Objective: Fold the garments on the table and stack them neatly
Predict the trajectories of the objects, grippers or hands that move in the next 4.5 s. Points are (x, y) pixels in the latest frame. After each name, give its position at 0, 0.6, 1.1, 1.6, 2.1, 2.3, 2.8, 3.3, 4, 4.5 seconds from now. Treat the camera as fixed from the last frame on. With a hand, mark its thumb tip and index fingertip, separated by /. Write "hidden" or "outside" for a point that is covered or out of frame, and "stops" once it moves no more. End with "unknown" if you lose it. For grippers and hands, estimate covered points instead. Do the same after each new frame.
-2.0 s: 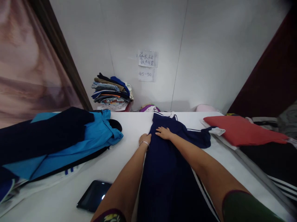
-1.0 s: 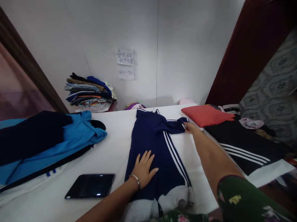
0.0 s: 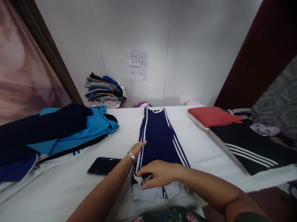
navy jacket with white stripes: (159, 143) (158, 144) (160, 146) (159, 147) (160, 147) stops
black smartphone: (104, 166) (104, 166) (104, 166) (104, 166) (104, 166) (104, 166) (104, 166) (108, 170) (98, 174) (43, 197)
left hand: (147, 142)/(148, 145) (144, 155)/(140, 152) (145, 154)/(139, 148) (146, 152)/(139, 147) (147, 156)/(142, 150) (148, 158)/(145, 154) (152, 166)/(148, 153) (120, 184)/(120, 159) (107, 177)/(98, 163) (83, 172)/(66, 169)
right hand: (144, 189)/(136, 180) (155, 161)/(152, 153) (176, 142)/(176, 137) (171, 130)/(172, 128) (172, 133)/(174, 129) (173, 138)/(177, 133) (174, 144)/(179, 137) (177, 145)/(179, 137) (176, 144)/(178, 136) (176, 142)/(180, 137)

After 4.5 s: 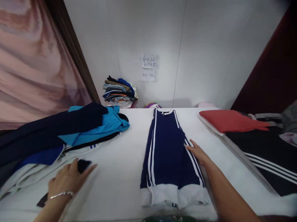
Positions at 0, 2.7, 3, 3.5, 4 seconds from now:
navy jacket with white stripes: (169, 150) (158, 161) (160, 159) (165, 160) (164, 158)
black smartphone: (67, 180) (72, 176) stops
right hand: (185, 144)/(190, 140) (228, 153)/(233, 148) (185, 155)/(182, 145) (176, 163)/(173, 152) (177, 160)/(174, 151)

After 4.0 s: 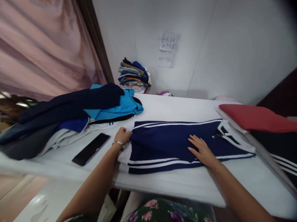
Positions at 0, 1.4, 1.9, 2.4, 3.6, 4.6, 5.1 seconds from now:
navy jacket with white stripes: (176, 143) (169, 141) (168, 141) (171, 141) (176, 140) stops
right hand: (190, 148)/(187, 139) (204, 122)/(208, 119) (222, 130)/(222, 124) (225, 125)/(222, 126) (222, 161)/(213, 150) (232, 157)/(219, 144) (233, 157)/(220, 144)

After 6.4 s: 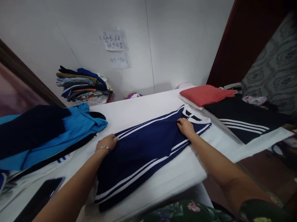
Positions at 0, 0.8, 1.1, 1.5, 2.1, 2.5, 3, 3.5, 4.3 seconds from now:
right hand: (179, 123)/(177, 121) (180, 109)/(182, 110) (183, 112)/(184, 109) (183, 107)/(184, 104) (181, 108)/(182, 107) (185, 115)/(183, 114) (181, 122)/(180, 118) (165, 138)/(163, 130) (209, 128)/(203, 125)

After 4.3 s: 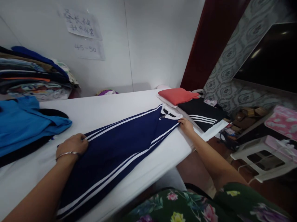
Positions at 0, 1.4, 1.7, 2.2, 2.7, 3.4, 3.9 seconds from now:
navy jacket with white stripes: (129, 139) (128, 144) (127, 145) (127, 145) (120, 150) (109, 156) (101, 153)
left hand: (87, 140)/(85, 139) (68, 179)/(71, 170) (71, 176)/(76, 174) (47, 175)/(34, 177) unknown
right hand: (182, 123)/(177, 121) (136, 155)/(130, 151) (137, 150)/(129, 154) (124, 162)/(118, 154) (121, 167)/(115, 159) (108, 151)/(106, 140) (110, 147)/(110, 137)

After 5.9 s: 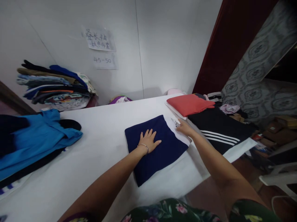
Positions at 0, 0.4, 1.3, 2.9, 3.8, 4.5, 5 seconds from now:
navy jacket with white stripes: (157, 147) (156, 148) (154, 147) (156, 146) (154, 147) (149, 150) (151, 150)
left hand: (160, 139)/(155, 131) (148, 132)/(142, 126) (145, 133)/(141, 128) (136, 139)/(127, 131) (139, 149)/(127, 139) (132, 151)/(122, 140) (140, 141)/(133, 135)
right hand: (175, 128)/(175, 120) (157, 129)/(158, 120) (156, 120)/(157, 116) (189, 142)/(191, 144) (161, 147)/(163, 137) (155, 138)/(158, 131) (157, 122)/(158, 118)

